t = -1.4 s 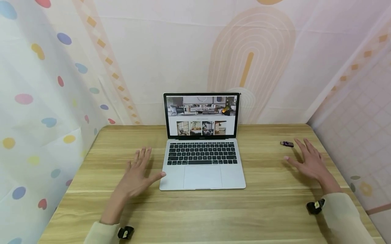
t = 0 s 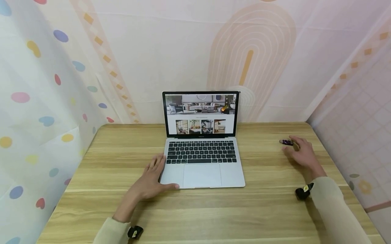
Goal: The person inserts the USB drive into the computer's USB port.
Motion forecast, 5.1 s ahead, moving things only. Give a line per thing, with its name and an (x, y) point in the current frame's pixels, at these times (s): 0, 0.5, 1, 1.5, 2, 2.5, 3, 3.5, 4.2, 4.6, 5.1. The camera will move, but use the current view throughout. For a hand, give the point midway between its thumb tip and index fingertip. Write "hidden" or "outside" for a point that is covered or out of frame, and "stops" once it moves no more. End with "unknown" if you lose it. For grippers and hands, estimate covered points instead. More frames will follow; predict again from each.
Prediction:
dark purple USB flash drive: (287, 142) (287, 142) (286, 142) (286, 143) (286, 143) (284, 144) (281, 145) (279, 146) (274, 146) (271, 146) (266, 146)
right hand: (276, 141) (275, 141) (275, 141) (274, 142) (274, 143) (273, 144) (271, 145) (268, 145) (263, 146) (260, 146) (256, 145)

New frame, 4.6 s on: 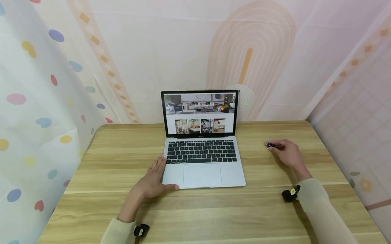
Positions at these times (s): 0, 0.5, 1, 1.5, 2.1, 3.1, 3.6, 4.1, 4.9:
dark purple USB flash drive: (271, 145) (267, 144) (262, 145) (258, 145) (254, 145) (247, 145) stops
right hand: (260, 145) (256, 144) (252, 145) (248, 145) (243, 145) (237, 145) stops

